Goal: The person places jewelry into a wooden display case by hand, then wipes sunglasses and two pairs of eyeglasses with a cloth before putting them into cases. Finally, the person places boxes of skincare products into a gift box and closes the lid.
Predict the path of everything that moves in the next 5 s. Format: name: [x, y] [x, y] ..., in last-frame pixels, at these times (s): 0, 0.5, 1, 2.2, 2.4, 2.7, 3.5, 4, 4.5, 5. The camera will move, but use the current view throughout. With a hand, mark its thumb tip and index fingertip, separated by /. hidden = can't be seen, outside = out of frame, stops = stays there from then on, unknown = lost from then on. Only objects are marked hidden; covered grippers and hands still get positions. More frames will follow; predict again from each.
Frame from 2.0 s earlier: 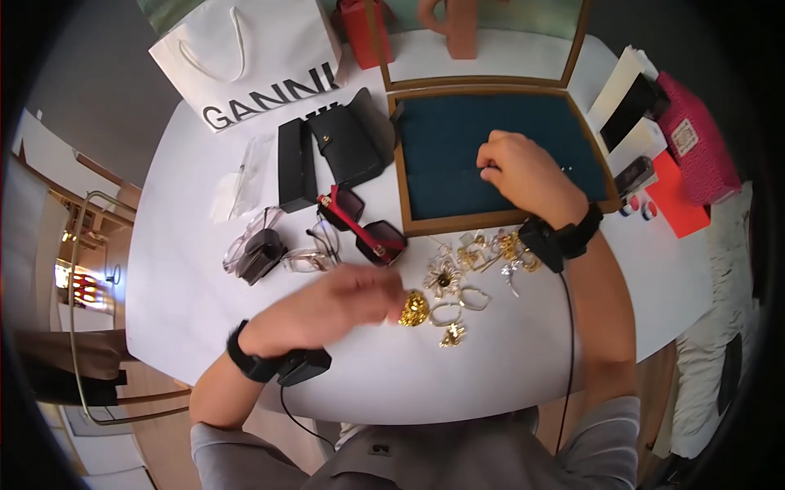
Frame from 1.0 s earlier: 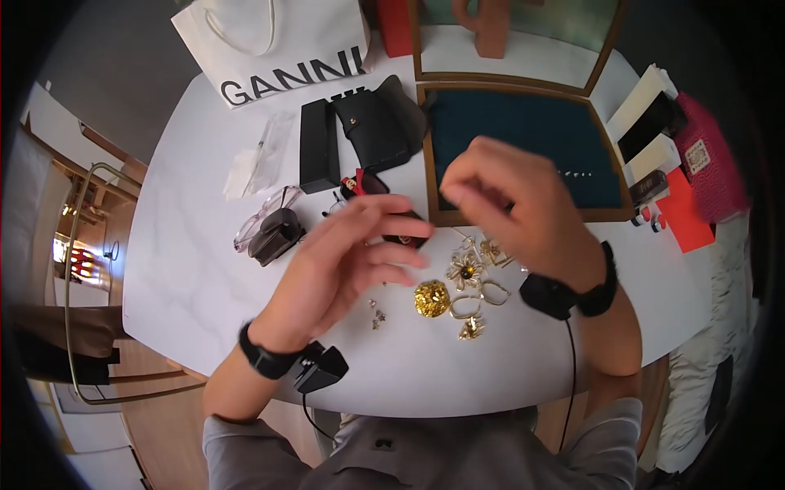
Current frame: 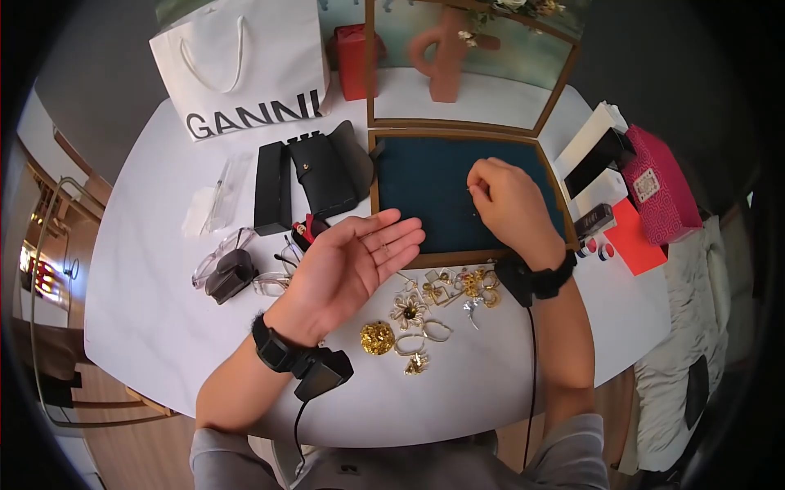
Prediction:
small silver stud earrings: hidden [390, 264] [395, 265] [397, 267] [397, 267] hidden hidden [310, 347] hidden hidden
left hand: [373, 219]/[402, 214] [380, 230]/[408, 228] [381, 233]/[409, 232] unknown
right hand: [478, 189]/[477, 190] [479, 204]/[479, 200] [481, 191]/[486, 197] [465, 196]/[462, 193] [424, 243]/[415, 231] [430, 226]/[425, 218] [414, 244]/[408, 239] [420, 241]/[417, 241] [490, 187]/[489, 182] [493, 217]/[495, 210]

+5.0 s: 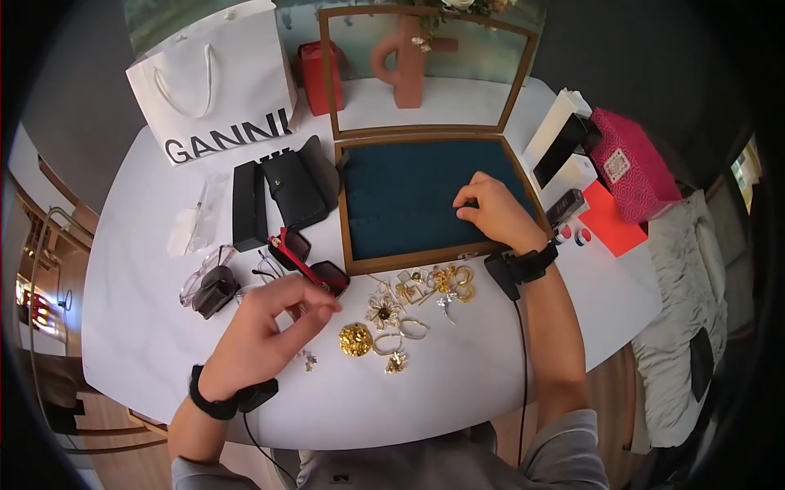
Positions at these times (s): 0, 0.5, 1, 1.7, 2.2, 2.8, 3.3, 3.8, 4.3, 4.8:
left hand: [325, 312]/[329, 310] [378, 233]/[404, 229] [374, 232]/[401, 229] [385, 236]/[408, 239] [374, 229]/[386, 227] [365, 226]/[381, 233] [368, 228]/[385, 235] [371, 230]/[388, 239] stops
right hand: [460, 214]/[461, 207] [462, 200]/[462, 199] [471, 201]/[467, 203] [412, 233]/[411, 224] [473, 206]/[471, 202] [470, 206]/[469, 209] [473, 209]/[467, 207] [472, 197]/[468, 197] [478, 194]/[471, 193] [478, 178]/[477, 174]

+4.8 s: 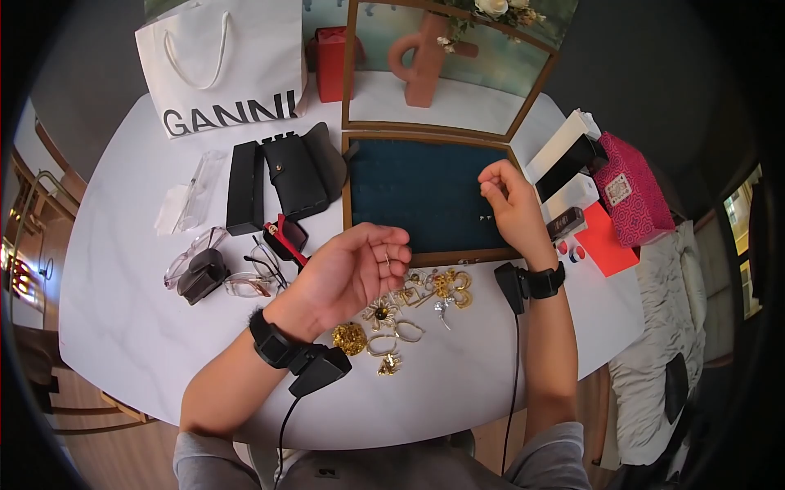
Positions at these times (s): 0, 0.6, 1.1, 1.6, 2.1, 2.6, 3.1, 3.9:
left hand: [381, 230]/[402, 240] [384, 230]/[420, 235] [386, 228]/[424, 232] unknown
right hand: [489, 186]/[488, 182] [423, 246]/[418, 237] [487, 212]/[487, 203] [491, 193]/[491, 194] [429, 241]/[426, 229] [493, 211]/[491, 202] [494, 198]/[492, 196] [508, 202]/[504, 196]

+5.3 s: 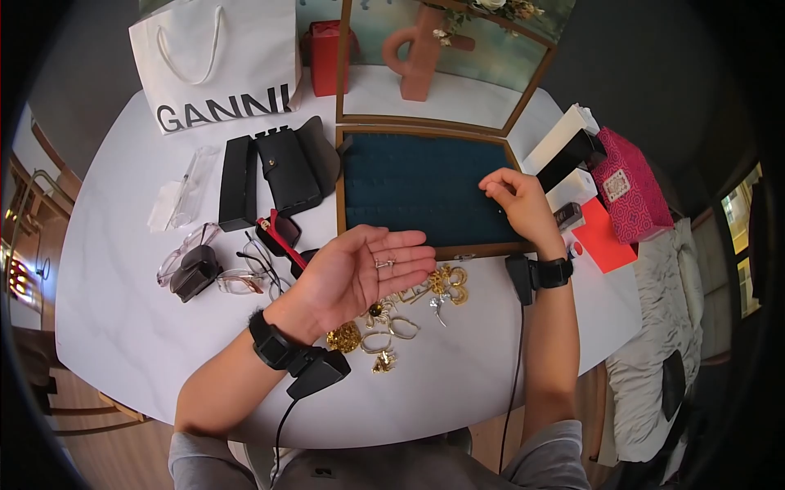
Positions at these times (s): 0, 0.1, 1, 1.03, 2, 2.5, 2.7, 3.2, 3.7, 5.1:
bunch of small stud earrings: [384, 265] [384, 264] [384, 263] [384, 263] [385, 265] [388, 264] [387, 260] [386, 259] hidden [284, 349]
right hand: [489, 188]/[485, 187] [471, 195]/[465, 192] [499, 206]/[495, 205] [499, 206]/[495, 205] [468, 191]/[467, 191] [463, 190]/[467, 188] [463, 199]/[471, 202] [420, 215]/[420, 209] [406, 225]/[409, 207] [443, 218]/[462, 210]

